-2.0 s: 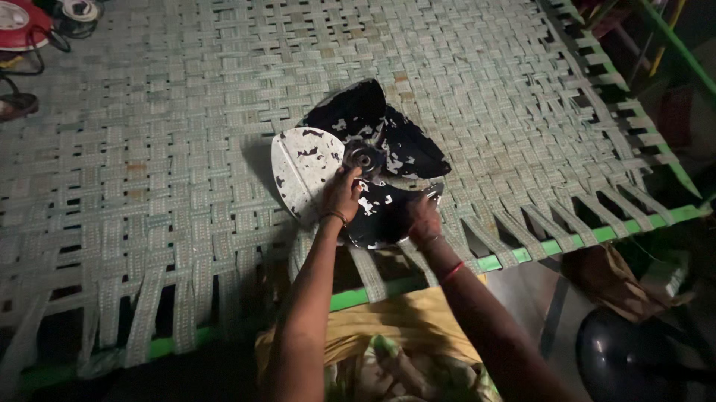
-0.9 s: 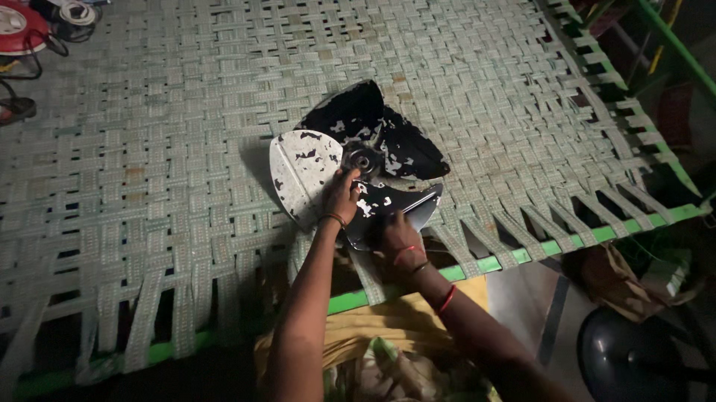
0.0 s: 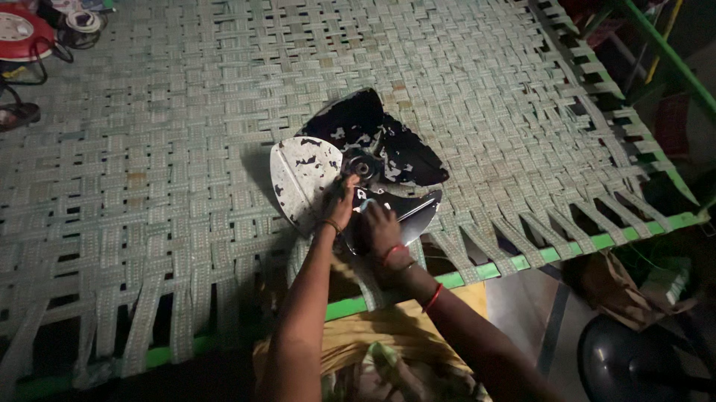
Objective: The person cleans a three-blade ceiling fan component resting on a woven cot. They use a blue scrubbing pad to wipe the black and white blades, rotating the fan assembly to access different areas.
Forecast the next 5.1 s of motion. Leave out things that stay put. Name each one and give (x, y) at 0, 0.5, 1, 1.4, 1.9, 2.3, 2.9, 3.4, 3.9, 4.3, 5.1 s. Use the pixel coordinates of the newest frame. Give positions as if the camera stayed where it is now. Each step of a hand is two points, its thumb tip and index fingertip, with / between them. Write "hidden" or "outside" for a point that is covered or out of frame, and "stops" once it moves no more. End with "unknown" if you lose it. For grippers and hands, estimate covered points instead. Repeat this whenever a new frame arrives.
blue scrubbing pad: (367, 207) (355, 217) (357, 202) (359, 195) (358, 221) (387, 203) (418, 198) (385, 207) (369, 216) (432, 189) (385, 185)
left hand: (349, 182)/(357, 175) (341, 179)/(356, 174) (332, 177)/(354, 173) (330, 180)/(353, 173) (333, 180)/(355, 174) (360, 192)/(359, 178) (360, 193)/(358, 181) (358, 194)/(358, 182) (359, 192)/(357, 179) (357, 191)/(346, 186) (363, 204)/(351, 176)
right hand: (358, 235)/(359, 218) (352, 244)/(344, 220) (352, 229)/(344, 208) (353, 222)/(346, 201) (366, 245)/(348, 221) (383, 230)/(380, 198) (408, 227)/(409, 199) (385, 231)/(382, 204) (366, 237)/(368, 213) (430, 196)/(432, 180) (387, 205)/(388, 194)

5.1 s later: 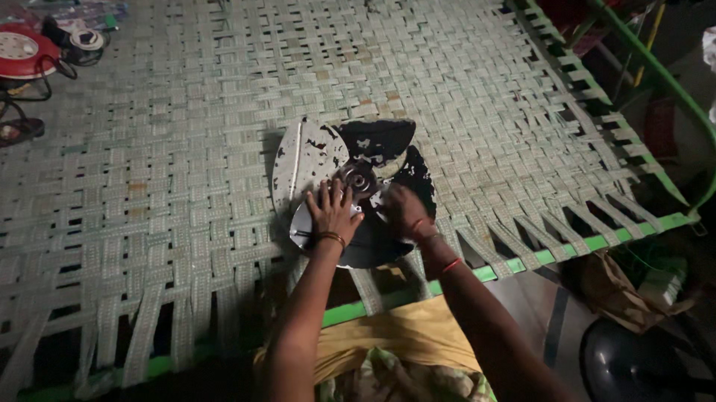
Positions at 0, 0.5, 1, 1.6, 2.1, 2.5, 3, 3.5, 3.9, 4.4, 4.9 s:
blue scrubbing pad: (383, 195) (376, 199) (410, 205) (379, 207) (400, 211) (432, 190) (422, 202) (416, 211) (411, 218) (406, 219) (403, 220)
left hand: (362, 215)/(349, 187) (362, 219)/(362, 186) (371, 198)/(367, 191) (369, 204)/(365, 197) (375, 207)/(364, 194) (371, 210)/(363, 189) (369, 210)/(364, 190) (371, 210)/(364, 190) (372, 208)/(365, 188) (372, 209)/(366, 192) (359, 209)/(361, 195)
right hand: (386, 215)/(386, 204) (372, 219)/(374, 198) (399, 223)/(407, 205) (387, 235)/(383, 205) (397, 233)/(399, 213) (424, 204)/(436, 188) (412, 218)/(417, 197) (404, 237)/(409, 218) (403, 240)/(407, 220) (397, 241)/(402, 224) (388, 250)/(390, 231)

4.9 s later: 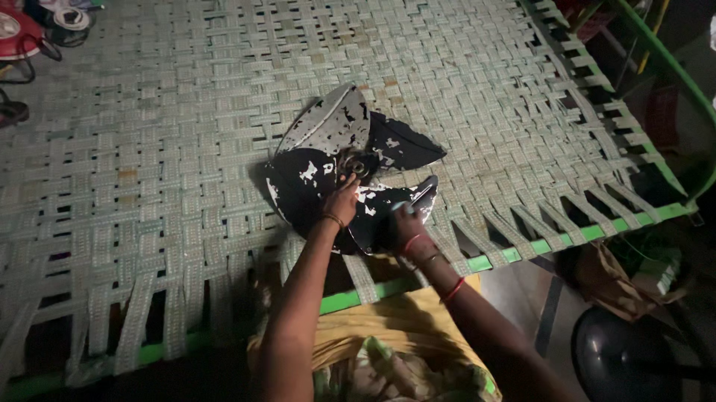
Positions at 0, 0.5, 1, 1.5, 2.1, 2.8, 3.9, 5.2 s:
blue scrubbing pad: (399, 207) (360, 210) (362, 192) (409, 199) (412, 193) (398, 190) (369, 206) (386, 220)
left hand: (356, 196)/(358, 181) (350, 175)/(348, 171) (352, 185)/(354, 174) (359, 195)/(363, 183) (355, 192)/(362, 183) (358, 188)/(360, 181) (360, 197)/(360, 182) (360, 198)/(357, 178)
right hand: (384, 236)/(387, 218) (362, 234)/(349, 217) (353, 212)/(343, 200) (404, 214)/(403, 209) (405, 202)/(403, 201) (391, 209)/(390, 200) (374, 227)/(366, 212) (380, 238)/(378, 221)

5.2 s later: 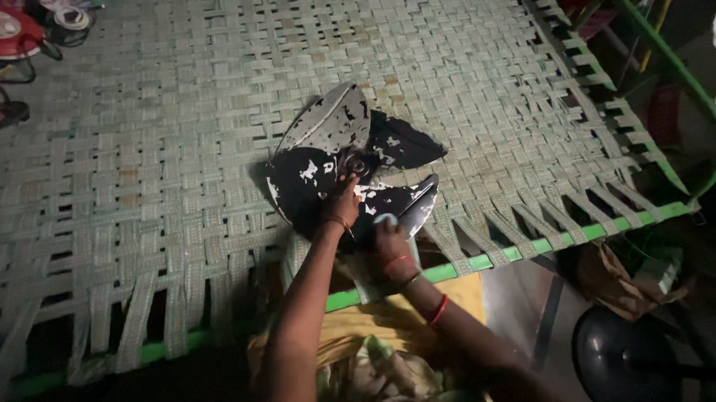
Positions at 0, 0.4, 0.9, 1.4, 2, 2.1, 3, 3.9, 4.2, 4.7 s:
black and white fan blade assembly: (357, 166) (356, 166) (350, 170) (346, 179) stops
blue scrubbing pad: (385, 220) (409, 207) (361, 185) (378, 190) (398, 195) (404, 190) (383, 196) (396, 148) (401, 156) (403, 176)
left hand: (360, 198)/(356, 178) (359, 198)/(347, 187) (330, 195)/(329, 181) (344, 204)/(338, 182) (345, 199)/(338, 177) stops
right hand: (379, 239)/(377, 221) (396, 238)/(401, 216) (368, 202)/(361, 193) (398, 199)/(401, 196) (407, 205)/(398, 198) (409, 198)/(404, 198) (391, 214)/(382, 198) (388, 172)/(393, 153) (392, 186)/(390, 170) (401, 206)/(393, 191)

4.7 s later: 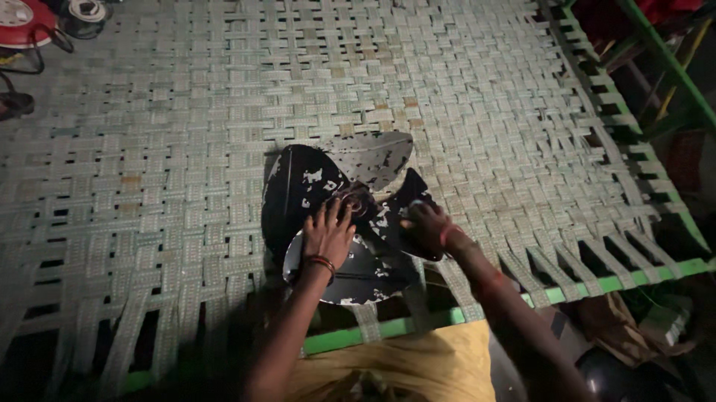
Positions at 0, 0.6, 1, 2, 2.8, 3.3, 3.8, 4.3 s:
black and white fan blade assembly: (354, 205) (354, 208) (354, 207) (355, 207) (370, 191) stops
blue scrubbing pad: (414, 207) (416, 207) (393, 220) (404, 215) (397, 230) (378, 232) (381, 231) (398, 239)
left hand: (354, 228)/(347, 204) (354, 229)/(348, 206) (353, 230)/(348, 207) (354, 230)/(351, 207) (361, 212)/(359, 203) (360, 223)/(360, 203) (372, 216)/(363, 203) (374, 214)/(364, 206)
right hand: (409, 237)/(402, 221) (406, 234)/(403, 218) (395, 239)/(394, 219) (400, 231)/(400, 214) (384, 247)/(397, 223) (368, 257)/(378, 230) (376, 260)/(384, 230) (385, 259)/(394, 241)

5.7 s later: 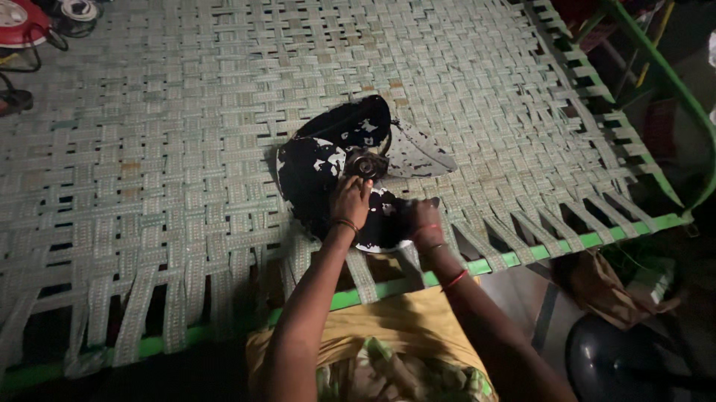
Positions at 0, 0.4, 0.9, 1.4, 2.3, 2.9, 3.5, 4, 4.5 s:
blue scrubbing pad: (407, 205) (417, 211) (384, 216) (366, 195) (383, 204) (395, 197) (418, 206) (390, 222) (379, 225)
left hand: (370, 181)/(364, 186) (368, 179)/(362, 182) (367, 179)/(365, 185) (357, 180)/(363, 177) (368, 182)/(360, 173) (374, 185)/(365, 180) (365, 194)/(365, 180) stops
right hand: (403, 216)/(410, 213) (400, 236)/(406, 227) (379, 237)/(376, 233) (359, 225)/(359, 213) (384, 221)/(379, 216) (394, 217)/(390, 204) (408, 235)/(409, 224) (382, 237)/(390, 235) (374, 240)/(374, 236)

